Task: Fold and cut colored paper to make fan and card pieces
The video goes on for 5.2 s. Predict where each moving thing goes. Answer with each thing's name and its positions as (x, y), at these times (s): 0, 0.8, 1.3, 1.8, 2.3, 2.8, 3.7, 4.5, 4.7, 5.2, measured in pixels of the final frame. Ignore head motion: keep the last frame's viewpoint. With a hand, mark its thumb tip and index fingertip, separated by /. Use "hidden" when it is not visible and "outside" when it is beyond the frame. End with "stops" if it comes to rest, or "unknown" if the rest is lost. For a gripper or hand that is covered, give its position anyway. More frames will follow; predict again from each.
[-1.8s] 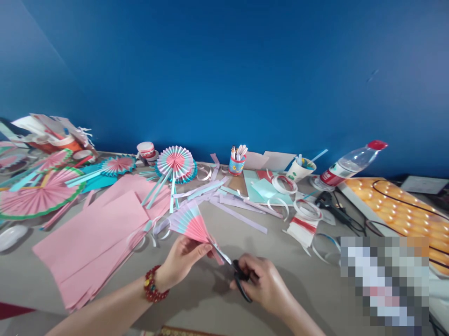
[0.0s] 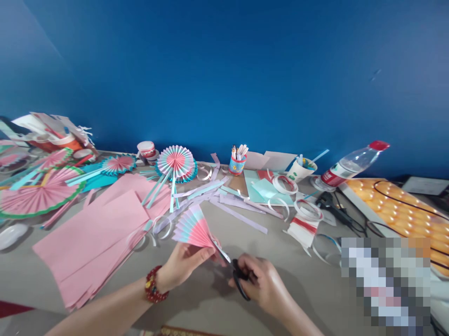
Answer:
pleated pink, teal and lilac paper: (199, 234) (206, 241) (211, 241) (207, 239) (208, 242) (211, 246) (213, 254) stops
black-handled scissors: (233, 267) (237, 258) (228, 259) (248, 278) (249, 279) (247, 277) (241, 275) (238, 282) stops
left hand: (213, 247)/(219, 252) (218, 254)/(217, 259) (209, 240)/(208, 242) (205, 233)/(203, 237) (207, 236)/(204, 238) (208, 239)/(204, 242) (211, 246)/(210, 250) (212, 243)/(210, 245) stops
right hand: (231, 279)/(244, 278) (226, 266)/(233, 248) (226, 262)/(230, 257) (249, 293)/(260, 286) (249, 298)/(259, 286) (247, 294)/(258, 285) (250, 292)/(256, 286) (238, 305)/(248, 293) (234, 310)/(244, 293) (238, 302)/(244, 293)

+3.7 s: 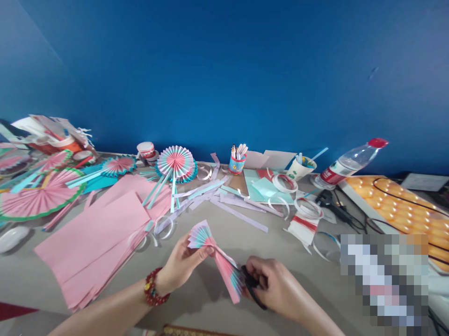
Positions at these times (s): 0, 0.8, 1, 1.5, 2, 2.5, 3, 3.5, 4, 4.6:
pleated pink, teal and lilac paper: (215, 253) (217, 256) (216, 256) (216, 256) (216, 258) (216, 258) (216, 259) (216, 259) (217, 263) (217, 263)
black-handled scissors: (242, 273) (240, 281) (239, 281) (237, 282) stops
right hand: (252, 290)/(257, 284) (240, 303)/(250, 292) (236, 308)/(246, 292) (240, 300)/(245, 292) (236, 308)/(243, 295) (239, 303)/(243, 294) (240, 301)/(245, 293) (244, 299)/(244, 294) (243, 302)/(244, 294) (245, 304)/(245, 293)

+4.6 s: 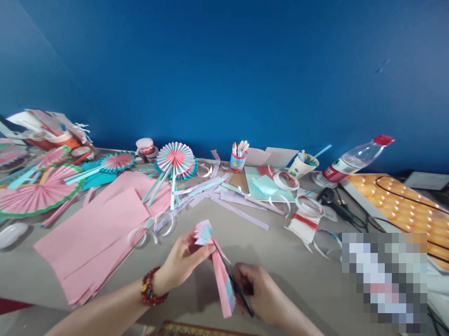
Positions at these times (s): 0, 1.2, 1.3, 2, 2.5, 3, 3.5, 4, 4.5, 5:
pleated pink, teal and lilac paper: (217, 261) (218, 266) (218, 267) (220, 263) (222, 268) (222, 266) (224, 269) (221, 265) (224, 273) (225, 276)
black-handled scissors: (234, 281) (232, 280) (232, 280) (244, 246) (232, 255) (239, 251) (234, 254) (250, 291) (242, 281) (238, 274)
left hand: (215, 245)/(212, 247) (215, 247)/(212, 250) (215, 249)/(213, 250) (218, 250)/(216, 247) (211, 245)/(211, 246) (212, 241)/(209, 242) (212, 243)/(210, 244) (207, 236)/(206, 240) (211, 243)/(209, 245) (212, 243)/(209, 244)
right hand: (245, 301)/(245, 291) (245, 301)/(244, 290) (243, 303)/(245, 292) (226, 264)/(230, 247) (228, 269)/(229, 260) (225, 266)/(230, 256) (223, 268)/(228, 261) (238, 312)/(261, 299) (232, 298)/(254, 290) (230, 289)/(242, 282)

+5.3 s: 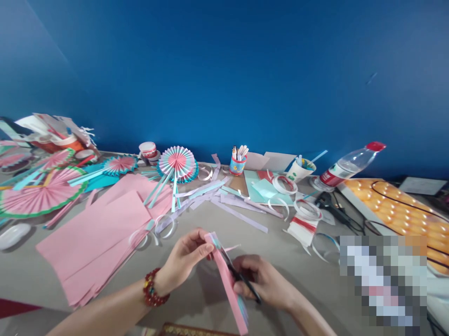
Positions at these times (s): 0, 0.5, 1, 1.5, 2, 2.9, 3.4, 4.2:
right hand: (233, 289)/(242, 285) (227, 286)/(239, 279) (228, 289)/(244, 282) (225, 285)/(247, 281) (225, 286)/(244, 284) (224, 285)/(246, 283) stops

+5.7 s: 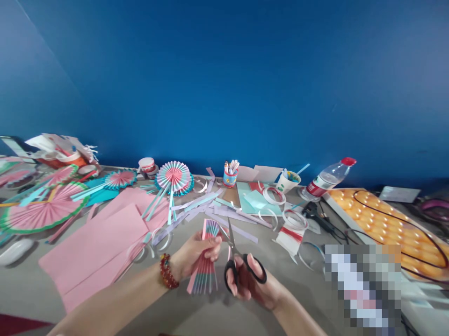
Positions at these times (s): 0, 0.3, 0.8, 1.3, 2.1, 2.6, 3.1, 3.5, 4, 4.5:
pleated pink, teal and lilac paper: (206, 257) (211, 250) (179, 209) (180, 234) (207, 239) (215, 215) (212, 204) (212, 207) (210, 203) (212, 198)
black-handled scissors: (237, 259) (242, 250) (209, 265) (224, 251) (275, 256) stops
left hand: (223, 238)/(223, 244) (227, 233)/(225, 238) (189, 194)/(190, 191) (190, 206)/(199, 209) (208, 213)/(215, 210) (213, 210)/(218, 190) (213, 205)/(215, 211) (201, 195)/(205, 197) (202, 195)/(208, 194) (215, 203)/(216, 205)
right hand: (247, 252)/(231, 281) (254, 247)/(235, 273) (214, 264)/(202, 281) (218, 265)/(218, 265) (245, 259)/(245, 245) (219, 232)/(215, 239) (218, 224)/(213, 221) (219, 220)/(217, 224) (225, 223)/(218, 218) (224, 223)/(219, 216)

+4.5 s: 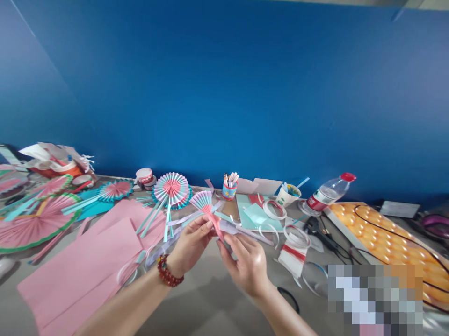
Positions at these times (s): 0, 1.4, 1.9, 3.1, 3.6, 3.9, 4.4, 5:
pleated pink, teal and lilac paper: (211, 217) (224, 240) (225, 239) (220, 256) (218, 263) (217, 268) (206, 220) (202, 214)
left hand: (214, 222)/(215, 224) (225, 241)/(228, 253) (222, 243)/(222, 256) (195, 252)/(198, 253) (192, 256)/(194, 258) (192, 263)/(196, 263) (185, 220)/(188, 220) (152, 212)/(156, 210)
right hand: (224, 244)/(218, 236) (227, 234)/(228, 237) (241, 226)/(241, 226) (248, 261)/(245, 260) (245, 268)/(240, 272) (244, 271)/(239, 274) (246, 269)/(236, 253) (245, 285)/(234, 272)

